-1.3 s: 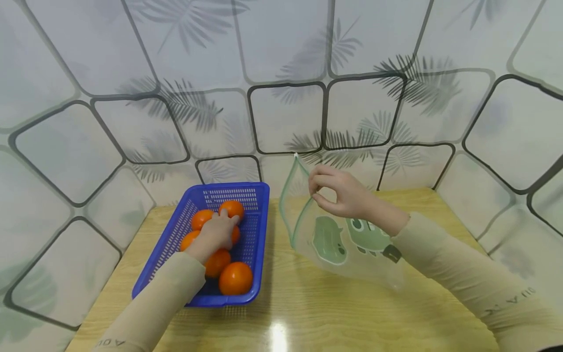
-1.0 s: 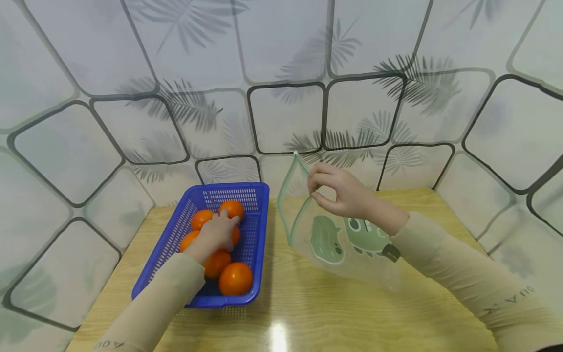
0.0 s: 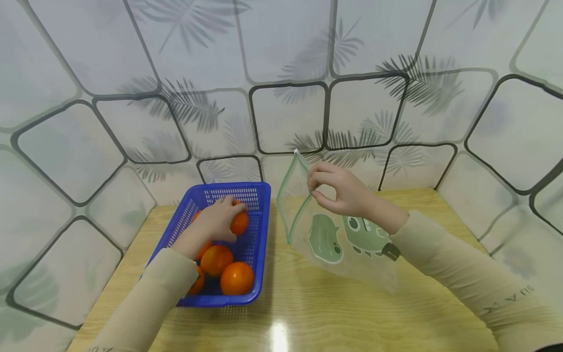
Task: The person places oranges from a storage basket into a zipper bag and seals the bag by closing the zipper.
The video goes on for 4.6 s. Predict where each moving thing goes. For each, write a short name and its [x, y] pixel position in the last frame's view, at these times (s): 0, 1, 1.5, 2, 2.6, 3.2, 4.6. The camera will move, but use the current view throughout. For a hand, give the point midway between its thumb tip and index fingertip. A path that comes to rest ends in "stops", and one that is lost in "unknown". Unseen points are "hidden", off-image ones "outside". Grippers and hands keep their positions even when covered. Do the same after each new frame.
orange: [236, 222] [243, 207] [247, 198] [257, 192] [269, 189] [279, 194] [359, 248]
left hand: [242, 223] [248, 207] [252, 199] [262, 196] [275, 194] [283, 196] [283, 200]

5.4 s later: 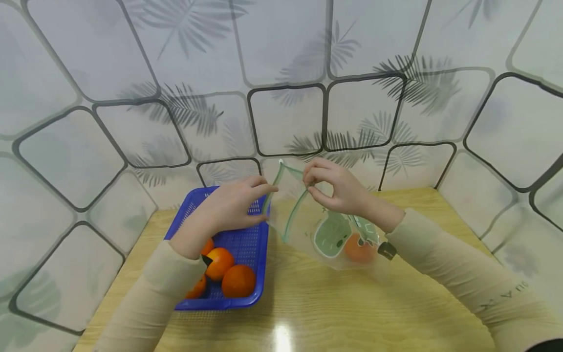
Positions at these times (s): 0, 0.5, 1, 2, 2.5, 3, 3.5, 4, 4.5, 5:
left hand: [273, 204] [263, 201] [253, 198] [246, 202] [245, 205] [244, 206] [243, 207] [244, 215] stops

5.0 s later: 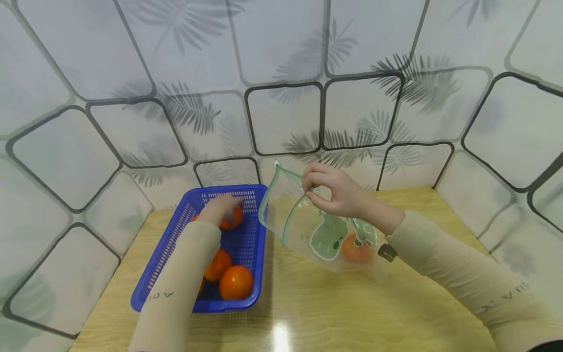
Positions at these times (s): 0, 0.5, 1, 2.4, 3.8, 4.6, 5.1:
translucent zipper bag with green cartoon print: [324, 230] [325, 229] [324, 230] [313, 222] stops
orange: [231, 217] [232, 219] [234, 218] [232, 202] [230, 200] [227, 193] [235, 190]
left hand: [238, 215] [240, 215] [243, 215] [239, 202] [237, 201] [235, 194] [243, 193]

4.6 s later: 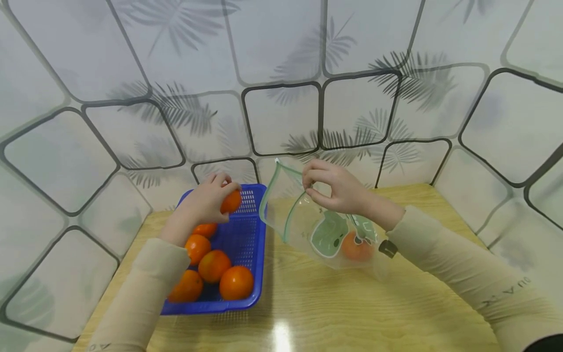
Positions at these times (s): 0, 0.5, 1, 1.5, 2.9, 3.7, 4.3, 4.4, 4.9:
orange: [228, 200] [237, 197] [240, 195] [241, 191] [271, 201] [273, 207] [272, 213] [274, 215] [350, 238]
left hand: [235, 201] [244, 200] [246, 199] [248, 197] [274, 205] [276, 210] [276, 212] stops

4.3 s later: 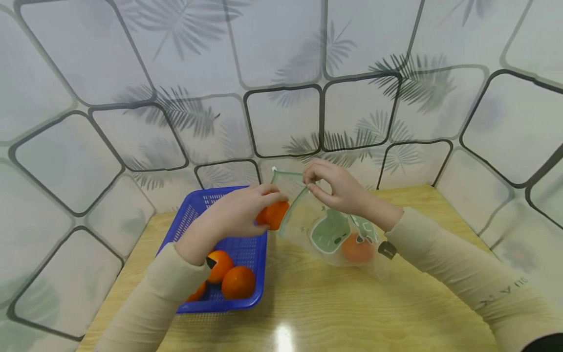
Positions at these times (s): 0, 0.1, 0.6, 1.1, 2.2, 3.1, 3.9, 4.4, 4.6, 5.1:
orange: [274, 213] [276, 215] [351, 239] stops
left hand: [278, 213] [278, 213] [274, 213] [268, 211] [252, 218] [235, 228] [225, 246] [221, 253] [223, 258] [227, 266]

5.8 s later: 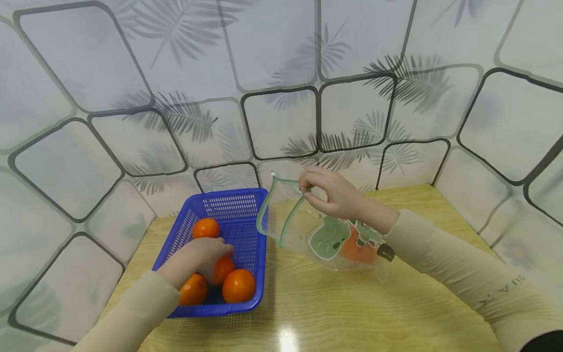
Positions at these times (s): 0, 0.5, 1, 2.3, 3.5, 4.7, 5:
orange: [218, 270] [217, 271] [217, 271] [230, 235] [232, 220] [253, 202] [261, 202]
left hand: [223, 269] [222, 265] [223, 265] [236, 238] [237, 222] [256, 208] [265, 208]

